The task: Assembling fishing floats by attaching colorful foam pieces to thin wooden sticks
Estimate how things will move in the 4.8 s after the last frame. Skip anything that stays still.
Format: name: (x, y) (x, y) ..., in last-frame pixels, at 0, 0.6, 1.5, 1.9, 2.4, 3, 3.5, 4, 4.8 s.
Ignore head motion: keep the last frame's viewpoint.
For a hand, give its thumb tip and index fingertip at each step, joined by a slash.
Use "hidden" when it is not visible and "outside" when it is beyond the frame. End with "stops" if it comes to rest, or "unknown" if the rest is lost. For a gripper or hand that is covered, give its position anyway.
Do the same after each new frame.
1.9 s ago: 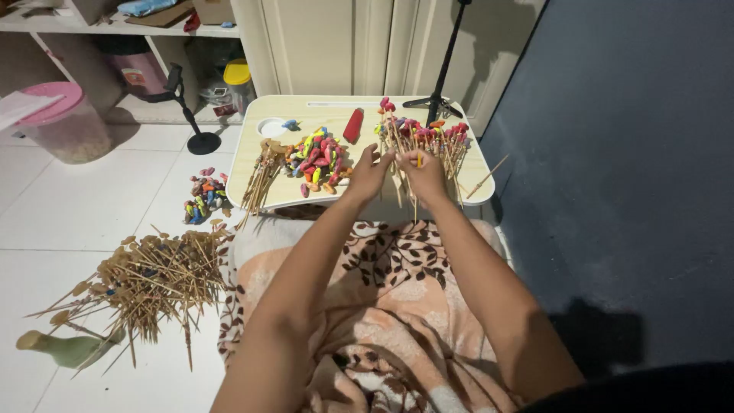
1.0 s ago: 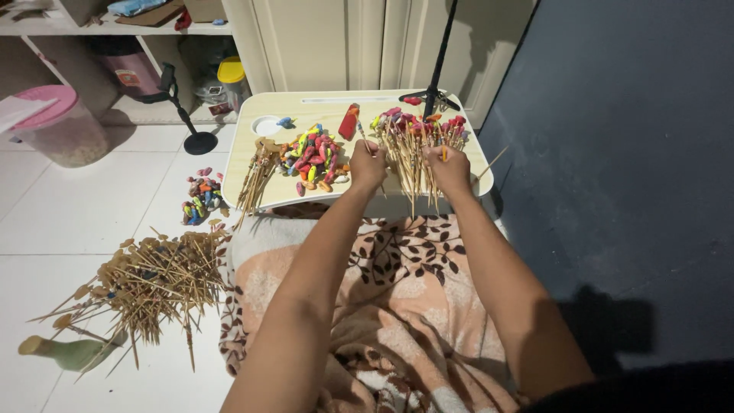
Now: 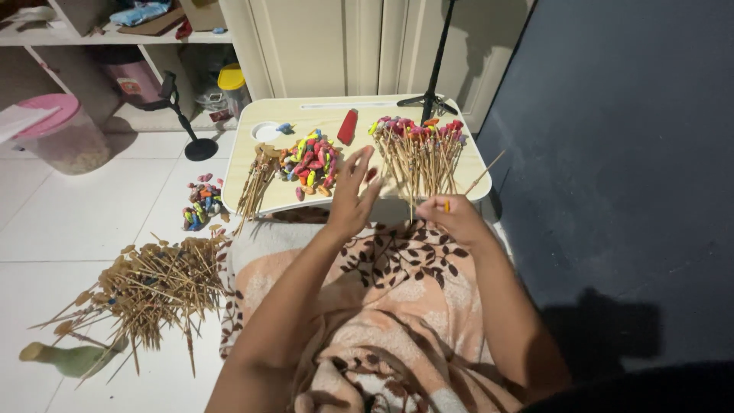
thin yellow-orange hand tool: (446, 208) (417, 222) (377, 242) (373, 242) (371, 243) (372, 242) (403, 240) (405, 234) (381, 230)
pink and white foam piece: (372, 174) (356, 235) (363, 240) (363, 241) (359, 241) (359, 238) (370, 226) stops
wooden stick with flat tan head: hidden (386, 213) (387, 218) (389, 217) (394, 220) (403, 228) (425, 226) (439, 217) (399, 262)
wooden stick with orange foam tip: (372, 163) (366, 180) stops
left hand: (381, 179)/(373, 146) (362, 239)/(359, 227) (367, 247)/(362, 232) (369, 248)/(364, 233) (365, 246)/(361, 230) (364, 244)/(361, 229) (376, 237)/(377, 221) (377, 230)/(380, 217) (371, 231)/(379, 218)
right hand: (422, 211)/(421, 212) (383, 241)/(377, 228) (377, 243)/(377, 241) (375, 243)/(374, 242) (372, 245)/(368, 241) (371, 246)/(369, 242) (385, 237)/(381, 235) (387, 231)/(386, 231) (393, 228)/(397, 234)

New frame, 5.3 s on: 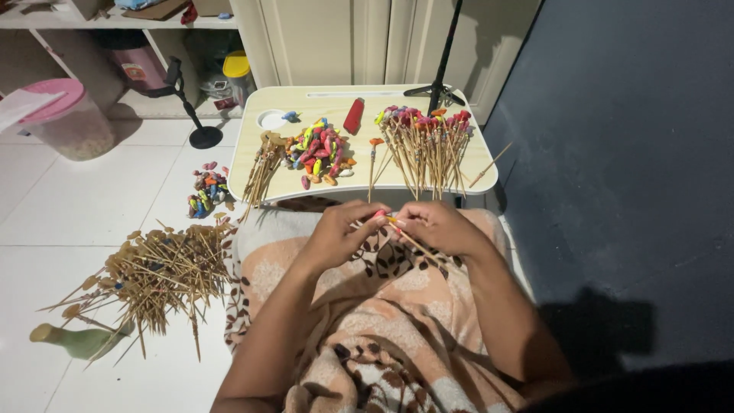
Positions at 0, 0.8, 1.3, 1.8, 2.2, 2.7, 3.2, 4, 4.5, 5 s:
thin yellow-orange hand tool: (392, 220) hidden hidden hidden hidden hidden hidden (395, 226) (410, 217) (425, 207)
pink and white foam piece: (381, 215) (382, 204) (387, 202) (392, 208) (388, 223) (371, 203) (383, 210) (386, 219) (393, 212) (404, 214)
wooden stick with flat tan head: (422, 248) (432, 219) (433, 218) (441, 259) (408, 263) (422, 250) (436, 237) (401, 214) (377, 198) (374, 192)
left hand: (384, 224)/(389, 210) (388, 210)/(389, 200) (391, 211)/(388, 194) (393, 217)/(397, 199) (391, 231)/(397, 214) (365, 203)/(370, 198) (389, 217)/(379, 208) (386, 211)/(377, 219) (377, 207)/(373, 203) (403, 223)/(400, 202)
right hand: (400, 223)/(397, 228) (392, 215)/(394, 212) (392, 212)/(392, 199) (397, 210)/(398, 198) (398, 216)/(397, 215) (407, 199)/(398, 208) (388, 224)/(382, 199) (375, 223)/(400, 232) (383, 229)/(387, 184) (410, 213)/(402, 203)

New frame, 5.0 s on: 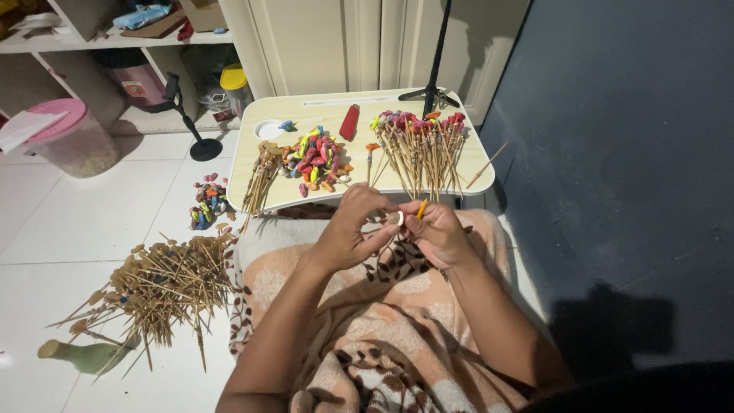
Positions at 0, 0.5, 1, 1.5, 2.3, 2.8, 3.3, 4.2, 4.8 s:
thin yellow-orange hand tool: (421, 210) (417, 212) (415, 210) (409, 209) (408, 208) (433, 190) (426, 190) (417, 189) (417, 189)
pink and white foam piece: (400, 218) (401, 224) (397, 223) (393, 225) (394, 222) (423, 187) (408, 184) (403, 186) (401, 189)
wooden stick with flat tan head: (369, 197) (364, 197) hidden hidden hidden (382, 198) (363, 196) (357, 193) (353, 188)
left hand: (399, 226)/(395, 206) (396, 232)/(398, 217) (401, 237)/(403, 215) (401, 239)/(403, 218) (401, 233)/(396, 215) (368, 215)/(371, 206) (349, 207)/(352, 205) (343, 215)/(349, 200) (336, 197)/(344, 193)
right hand: (406, 216)/(398, 207) (407, 223)/(404, 222) (406, 221)/(408, 220) (400, 223)/(406, 223) (401, 219)/(396, 216) (426, 186)/(423, 184) (411, 184)/(412, 186) (409, 188)/(410, 186) (406, 187)/(407, 189)

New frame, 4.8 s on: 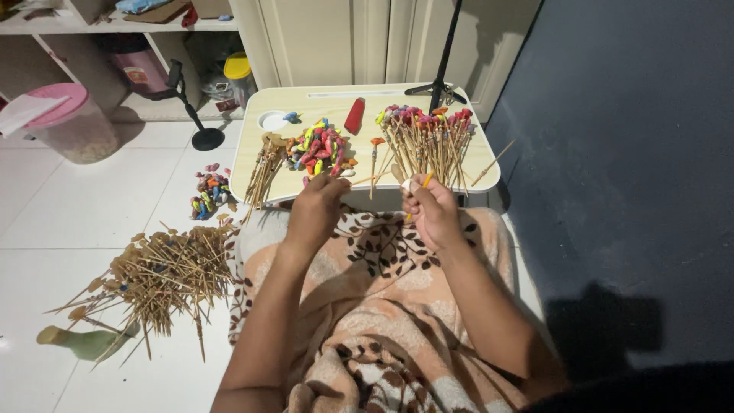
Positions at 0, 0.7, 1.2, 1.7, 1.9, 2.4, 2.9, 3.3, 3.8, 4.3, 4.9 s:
thin yellow-orange hand tool: (424, 186) (421, 185) (436, 185) (432, 188) (430, 187) (415, 202) (413, 208) (407, 207) (418, 207) (425, 212) (430, 210)
pink and white foam piece: (408, 185) (403, 183) (419, 182) (413, 185) (412, 185) (394, 199) (392, 202) (393, 208) stops
wooden stick with flat tan head: (360, 182) (371, 220) (272, 176) (279, 181) stops
left hand: (342, 191)/(350, 188) (391, 185)/(401, 178) (280, 126)/(278, 127) (275, 145)/(267, 136) (272, 141)/(264, 133) (394, 203)/(391, 195) (396, 209)/(390, 202) (391, 215)/(380, 204) (393, 206)/(391, 198) (392, 206)/(391, 198) (389, 210)/(392, 204)
right hand: (413, 184)/(414, 185) (408, 185)/(409, 183) (424, 184)/(425, 181) (417, 185)/(418, 181) (415, 185)/(417, 182) (398, 204)/(398, 200) (394, 207)/(392, 200) (397, 210)/(388, 209) (405, 207)/(399, 212) (395, 214)/(397, 206) (390, 210)/(388, 195)

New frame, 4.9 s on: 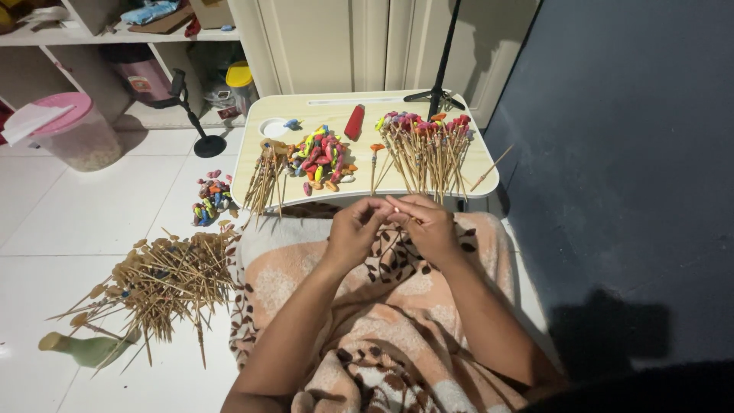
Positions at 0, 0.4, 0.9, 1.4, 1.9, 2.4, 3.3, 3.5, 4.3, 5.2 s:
left hand: (388, 214)/(391, 208) (389, 207)/(391, 203) (392, 213)/(391, 208) (392, 213)/(392, 206) (395, 214)/(391, 208) (397, 215)/(395, 209) (392, 212)/(394, 204) (396, 219)/(394, 211) (397, 223)/(391, 212) (402, 221)/(397, 207)
right hand: (389, 214)/(387, 199) (396, 215)/(405, 208) (393, 214)/(394, 202) (397, 216)/(399, 202) (397, 212)/(394, 204) (402, 213)/(397, 190) (397, 214)/(398, 197) (398, 215)/(400, 206) (408, 215)/(411, 206) (407, 211)/(405, 203)

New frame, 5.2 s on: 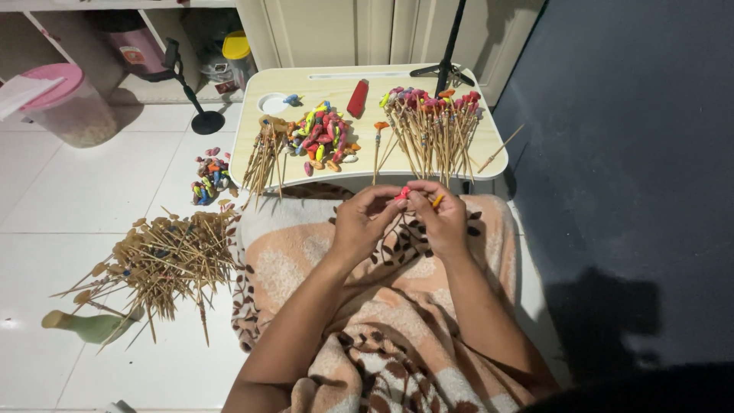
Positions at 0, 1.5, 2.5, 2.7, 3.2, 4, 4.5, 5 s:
pink and white foam piece: (403, 194) (400, 198) (401, 199) (402, 197) (402, 193) (406, 188) (402, 192) (339, 163)
left hand: (406, 205)/(401, 190) (405, 209)/(395, 190) (397, 207)/(395, 195) (397, 204)/(395, 192) (395, 195)/(395, 184) (389, 175)/(402, 172) (398, 194)/(393, 181) (343, 179)/(337, 171)
right hand: (412, 195)/(410, 186) (408, 194)/(404, 192) (404, 200)/(404, 194) (406, 199)/(404, 191) (407, 193)/(404, 188) (405, 198)/(416, 181) (403, 204)/(412, 187) (427, 218)/(421, 197)

